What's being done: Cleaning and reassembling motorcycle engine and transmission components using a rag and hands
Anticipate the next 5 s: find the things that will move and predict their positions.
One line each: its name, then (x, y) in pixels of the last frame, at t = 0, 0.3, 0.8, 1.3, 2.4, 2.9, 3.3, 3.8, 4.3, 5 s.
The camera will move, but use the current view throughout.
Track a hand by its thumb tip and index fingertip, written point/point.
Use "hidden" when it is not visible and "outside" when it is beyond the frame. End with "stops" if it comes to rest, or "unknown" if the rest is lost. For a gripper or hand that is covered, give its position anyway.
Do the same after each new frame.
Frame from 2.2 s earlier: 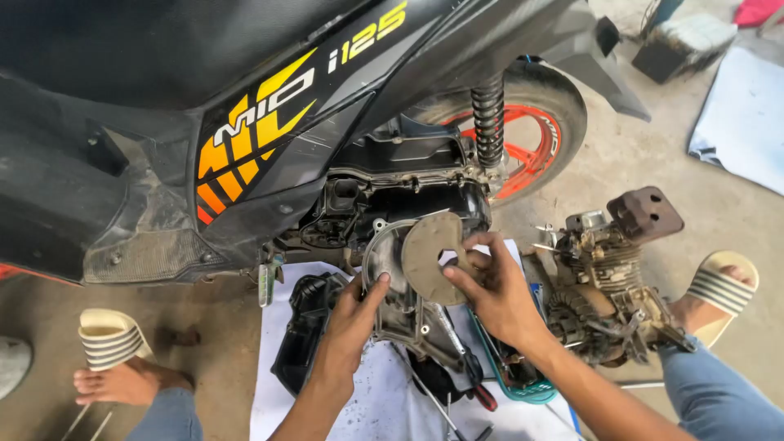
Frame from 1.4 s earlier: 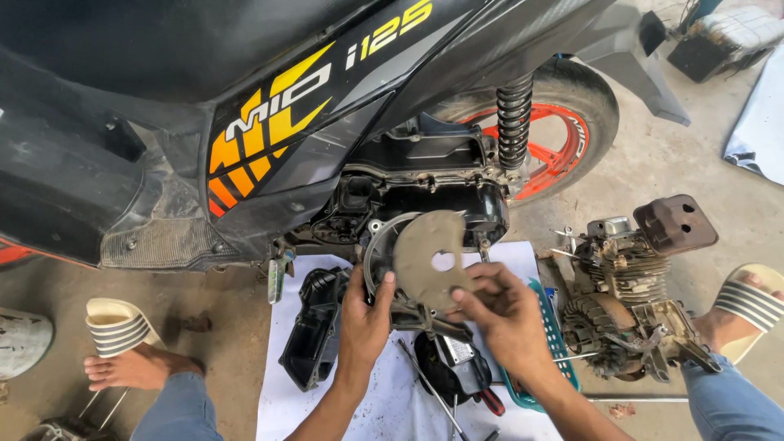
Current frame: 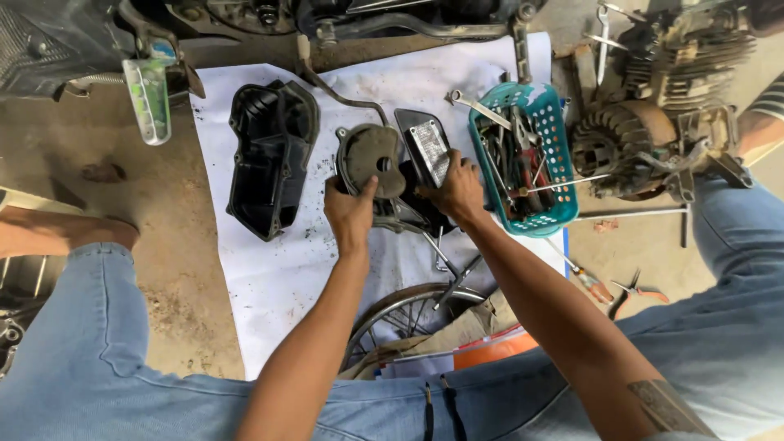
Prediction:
gray plastic transmission intake cover: (370, 186) (367, 174) (308, 178) (205, 115) (215, 147) (246, 163) (269, 144) (349, 177) (357, 168) (375, 157)
tan foam filter pad with hole: (372, 160) (373, 150) (319, 142) (248, 85) (259, 157) (264, 183) (296, 155) (374, 187) (369, 139) (426, 120)
rectangular pleated air filter in black frame: (428, 149) (414, 151) (398, 183) (364, 27) hidden (251, 113) (245, 178) stops
black rag: (435, 220) (435, 220) (435, 220) (435, 220) (435, 220) (435, 220) (406, 219) (418, 209) (486, 137) (532, 115)
left hand: (376, 181)/(351, 180) (368, 167)/(341, 163) (323, 166)/(292, 138) (248, 118)/(166, 98) (230, 178)/(180, 150) (234, 190)/(204, 166) (288, 166)/(244, 147) (356, 199)/(331, 179) (356, 167)/(330, 152) (360, 141)/(347, 147)
right hand: (420, 192)/(449, 159) (404, 186)/(444, 158) (391, 223)/(430, 131) (383, 137)/(485, 44) (250, 187)/(307, 148) (269, 201)/(278, 163) (399, 196)/(400, 174) (406, 209)/(426, 179) (498, 163)/(501, 73) (473, 132)/(494, 100)

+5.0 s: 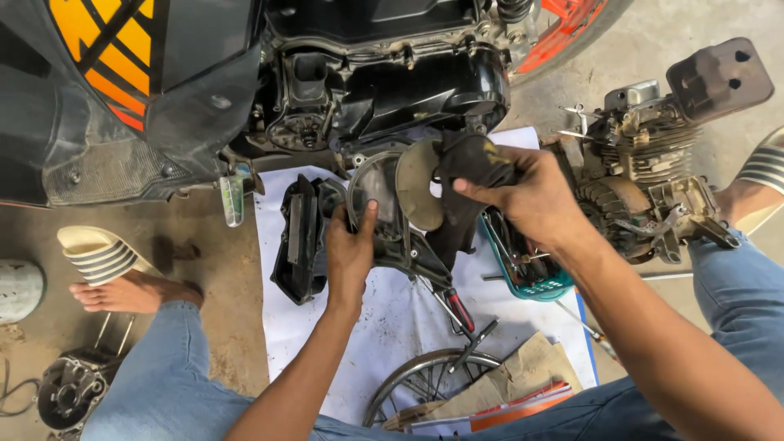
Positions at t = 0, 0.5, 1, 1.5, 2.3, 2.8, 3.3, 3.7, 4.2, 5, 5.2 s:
gray plastic transmission intake cover: (386, 214) (362, 197) (345, 177) (353, 152) (344, 177) (356, 169) (359, 178) (349, 139) (352, 180) (347, 156) (345, 150)
tan foam filter pad with hole: (419, 185) (423, 182) hidden hidden hidden hidden hidden hidden hidden (333, 253) (333, 253)
black rag: (468, 181) (475, 174) (471, 181) (312, 143) (301, 165) (300, 156) (351, 153) (308, 173) (395, 191) (403, 175) (303, 132)
left hand: (373, 203)/(365, 208) (346, 183)/(335, 185) (306, 173)/(314, 175) (324, 153)/(320, 131) (304, 173)/(301, 137) (335, 163)/(320, 117) (315, 159)/(313, 122) (302, 155)/(303, 119) (295, 157)/(297, 124) (290, 139)/(314, 143) (318, 147)/(331, 148)
right hand: (454, 192)/(468, 168) (455, 194)/(468, 174) (471, 168)/(502, 117) (364, 163)/(351, 142) (362, 182)/(362, 174) (355, 165)/(354, 138) (393, 137)/(405, 114) (366, 189)/(361, 182) (446, 165)/(436, 146) (460, 110)/(461, 85) (376, 147)/(363, 123)

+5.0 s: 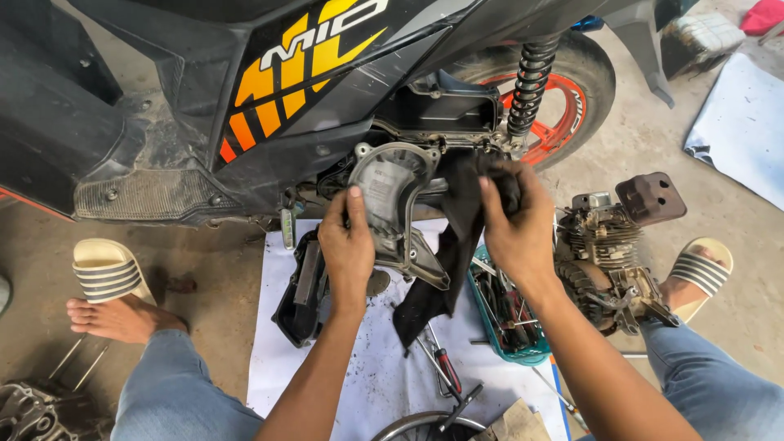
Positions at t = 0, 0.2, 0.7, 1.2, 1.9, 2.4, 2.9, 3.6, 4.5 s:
gray plastic transmission intake cover: (392, 208) (393, 204) (387, 204) (377, 206) (367, 188) (356, 191) (350, 186) (364, 199) (339, 209)
black rag: (463, 220) (418, 185) (401, 198) (466, 191) (533, 142) (392, 252) (433, 235) (388, 266) (380, 280)
left hand: (357, 190)/(364, 196) (378, 198)/(378, 201) (362, 196)/(366, 185) (327, 206)/(339, 197) (341, 209)/(328, 183) (320, 196)/(305, 181) (314, 201)/(287, 203) (328, 205)/(311, 195) (308, 207)/(286, 198)
right hand: (484, 186)/(486, 171) (415, 204)/(411, 186) (404, 216)/(403, 199) (476, 170)/(471, 172) (536, 157)/(564, 112) (403, 260)/(391, 220) (433, 227)/(447, 210) (381, 285)/(368, 243) (379, 297)/(357, 242)

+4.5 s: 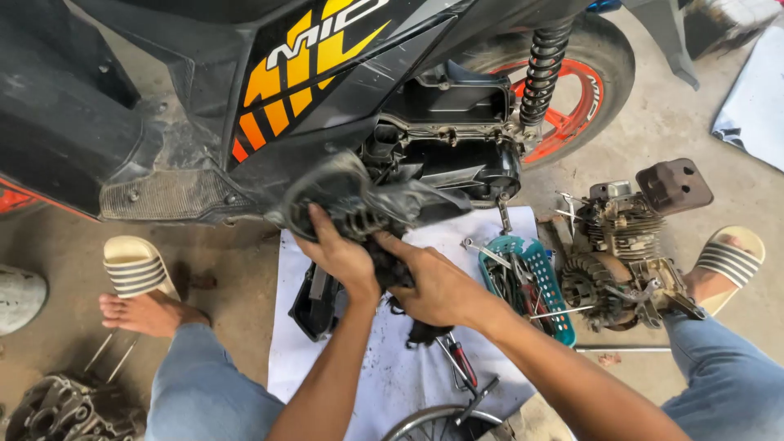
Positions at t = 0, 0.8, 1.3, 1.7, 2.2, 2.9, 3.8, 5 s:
gray plastic transmission intake cover: (355, 206) (382, 196) (384, 195) (377, 198) (389, 189) (393, 178) (413, 182) (433, 196)
black rag: (396, 276) (400, 267) (399, 269) (399, 268) (410, 248) (418, 254) (467, 267) (422, 262)
left hand: (325, 204)/(303, 196) (344, 193)/(322, 183) (351, 194)/(314, 190) (333, 196)/(304, 193) (352, 201)/(317, 196) (366, 189)/(373, 177) (378, 189)/(368, 165) (391, 194)/(399, 182)
right hand: (395, 293)/(373, 238) (426, 275)/(400, 234) (412, 287)/(403, 235) (417, 280)/(387, 241) (424, 278)/(417, 223) (426, 256)/(424, 198) (473, 259)/(477, 218) (411, 261)/(411, 228)

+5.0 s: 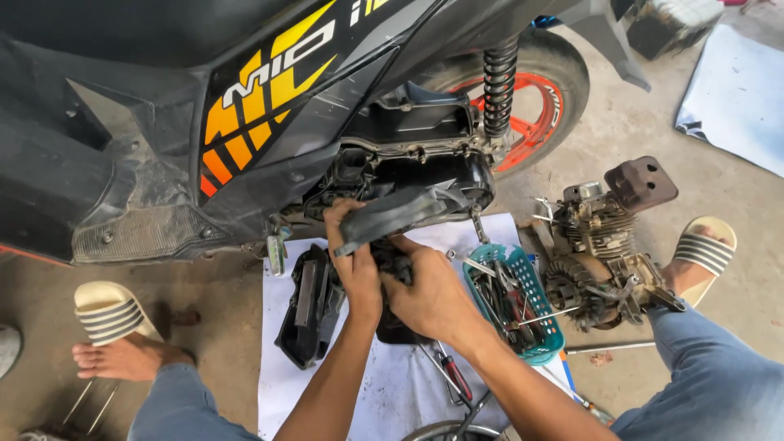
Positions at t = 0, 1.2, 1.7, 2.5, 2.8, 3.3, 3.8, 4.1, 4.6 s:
gray plastic transmission intake cover: (398, 214) (366, 202) (387, 204) (382, 208) (389, 210) (385, 178) (364, 185) (372, 193) (375, 198)
black rag: (394, 279) (402, 276) (387, 258) (410, 269) (415, 263) (406, 258) (426, 260) (418, 255) (431, 261)
left hand: (356, 216)/(364, 204) (335, 199)/(319, 185) (344, 203)/(345, 187) (339, 211)/(342, 204) (349, 213)/(349, 209) (345, 181)/(317, 172) (314, 193)/(310, 184) (322, 204)/(316, 195) (332, 205)/(326, 202)
right hand: (383, 280)/(382, 247) (418, 282)/(411, 222) (402, 294)/(380, 241) (396, 258)/(399, 256) (389, 239)/(401, 239) (383, 218)/(395, 212) (418, 235)/(421, 212) (417, 232)/(433, 205) (417, 259)/(418, 225)

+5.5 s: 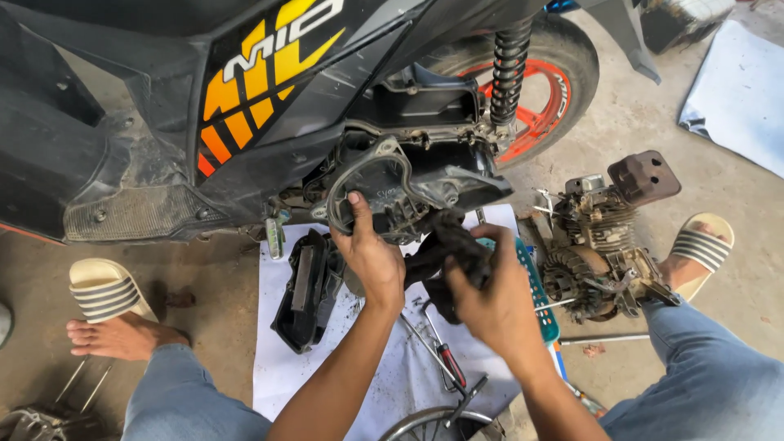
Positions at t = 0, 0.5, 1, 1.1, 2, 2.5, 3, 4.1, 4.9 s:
gray plastic transmission intake cover: (394, 190) (386, 194) (401, 206) (410, 208) (396, 190) (410, 198) (413, 201) (403, 195) (388, 200)
black rag: (448, 257) (457, 270) (422, 267) (428, 267) (419, 248) (425, 261) (425, 263) (425, 242) (407, 260)
left hand: (351, 196)/(336, 193) (356, 209)/(342, 215) (371, 191)/(356, 187) (383, 193)/(367, 187) (365, 184)/(359, 180) (387, 201)/(380, 191) (385, 204)/(377, 191) (368, 207)/(360, 189) (358, 188)/(345, 180)
right hand: (448, 267)/(474, 235) (491, 242)/(485, 234) (422, 283)/(413, 254) (424, 278)/(417, 255) (417, 255)/(422, 223) (423, 271)/(417, 237) (421, 269)/(416, 245) (435, 264)/(428, 229) (398, 278)/(390, 266)

